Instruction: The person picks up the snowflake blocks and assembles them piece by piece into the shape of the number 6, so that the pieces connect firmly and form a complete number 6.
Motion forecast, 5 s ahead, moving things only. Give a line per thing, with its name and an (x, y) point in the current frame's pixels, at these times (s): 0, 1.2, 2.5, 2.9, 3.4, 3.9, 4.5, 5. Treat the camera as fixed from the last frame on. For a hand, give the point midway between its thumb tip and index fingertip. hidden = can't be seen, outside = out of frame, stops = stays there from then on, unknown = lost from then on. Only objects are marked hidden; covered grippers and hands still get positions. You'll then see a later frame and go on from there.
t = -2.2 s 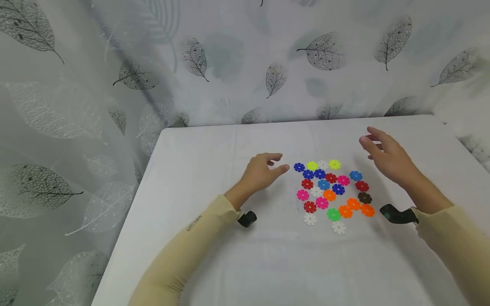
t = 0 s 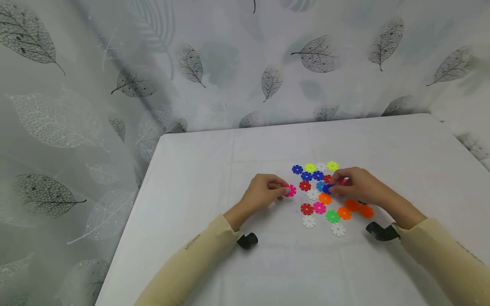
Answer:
pink snowflake block: (290, 191) (296, 188) (293, 192) (289, 193) (289, 203) (284, 201) (279, 193) (279, 192)
dark blue snowflake block: (327, 189) (305, 183) (298, 186) (295, 187) (294, 192) (290, 189) (282, 181) (281, 180)
left hand: (291, 190) (297, 186) (293, 189) (293, 186) (297, 194) (293, 192) (286, 184) (285, 181)
right hand: (331, 191) (312, 183) (306, 187) (303, 187) (300, 193) (307, 178) (334, 150) (339, 164)

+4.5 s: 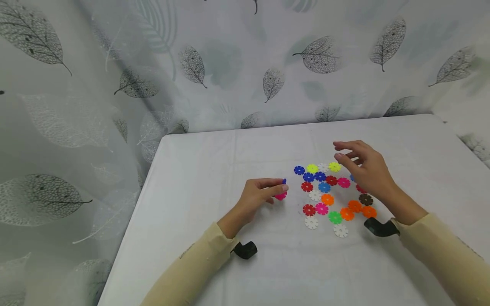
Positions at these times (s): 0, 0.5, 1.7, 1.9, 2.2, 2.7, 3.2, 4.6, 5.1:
red snowflake block: (332, 180) (332, 180) (331, 181) (330, 181) (320, 179) (306, 179) (297, 178) (291, 180) (291, 181)
right hand: (336, 150) (341, 164) (335, 184) (333, 182) (324, 180) (311, 178) (303, 178) (296, 180) (296, 180)

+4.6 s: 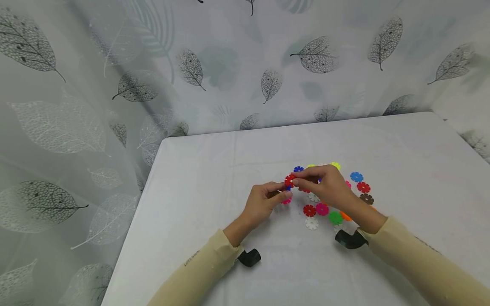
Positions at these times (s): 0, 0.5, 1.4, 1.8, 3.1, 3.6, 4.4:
red snowflake block: (290, 181) (290, 182) (283, 180) (280, 178) (282, 180) (286, 181) (288, 184)
pink snowflake block: hidden hidden (344, 185) (344, 185) (343, 186) (323, 182) (299, 177)
left hand: (293, 190) (292, 186) (285, 181) (282, 179) (284, 180) (288, 183) (290, 184)
right hand: (295, 180) (295, 181) (329, 152) (349, 151) (346, 187) (327, 184) (305, 178)

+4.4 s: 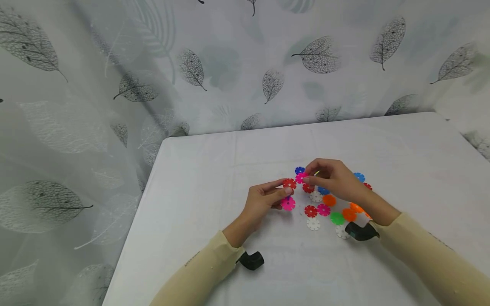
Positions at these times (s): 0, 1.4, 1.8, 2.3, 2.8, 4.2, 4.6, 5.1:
pink snowflake block: (288, 204) (291, 208) (289, 212) (289, 219) (294, 220) (296, 219) (297, 218) (293, 219)
dark blue snowflake block: hidden (291, 200) (290, 203) (289, 208) stops
red snowflake block: (289, 184) (292, 189) (293, 194) (292, 201) (288, 203) (287, 201) stops
pink snowflake block: (301, 178) (298, 183) (299, 187) (298, 189) (290, 189) stops
light blue snowflake block: (359, 177) (359, 177) (359, 177) (359, 177) (359, 177) (359, 177) (358, 177) (347, 175)
right hand: (307, 178) (305, 183) (306, 186) (309, 182) (353, 145) (362, 178) (360, 179) (350, 176)

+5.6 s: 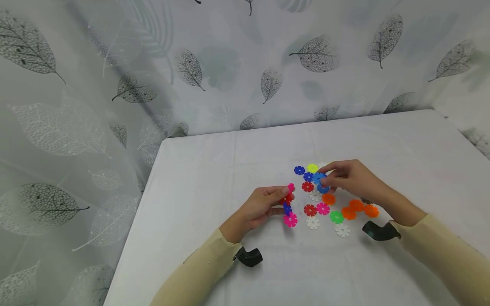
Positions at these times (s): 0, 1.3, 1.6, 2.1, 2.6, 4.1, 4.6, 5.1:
dark blue snowflake block: (287, 209) (292, 214) (290, 214) (291, 216) (294, 217) (293, 214) stops
red snowflake block: (289, 198) (290, 206) (290, 206) (290, 207) (291, 209) (287, 204) stops
light blue snowflake block: (319, 178) (301, 184) (301, 185) (299, 186) (297, 190) (291, 185) stops
right hand: (322, 178) (305, 184) (305, 185) (304, 185) (301, 189) (338, 155) (362, 149) (364, 174)

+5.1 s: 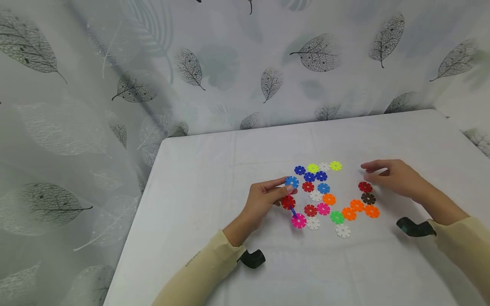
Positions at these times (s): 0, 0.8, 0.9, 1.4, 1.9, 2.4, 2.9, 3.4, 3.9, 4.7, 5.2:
pink snowflake block: (299, 221) (299, 220) (299, 220) (296, 220) (298, 222) (302, 226) (305, 226) (307, 227) (304, 224) (303, 221) (300, 225)
red snowflake block: (365, 187) (364, 188) (362, 187) (338, 189) (324, 187) (316, 184) (311, 182) (309, 183) (308, 183) (305, 184) (305, 186)
right hand: (364, 174) (366, 190) (363, 190) (337, 187) (326, 186) (320, 182) (316, 181) (314, 182) stops

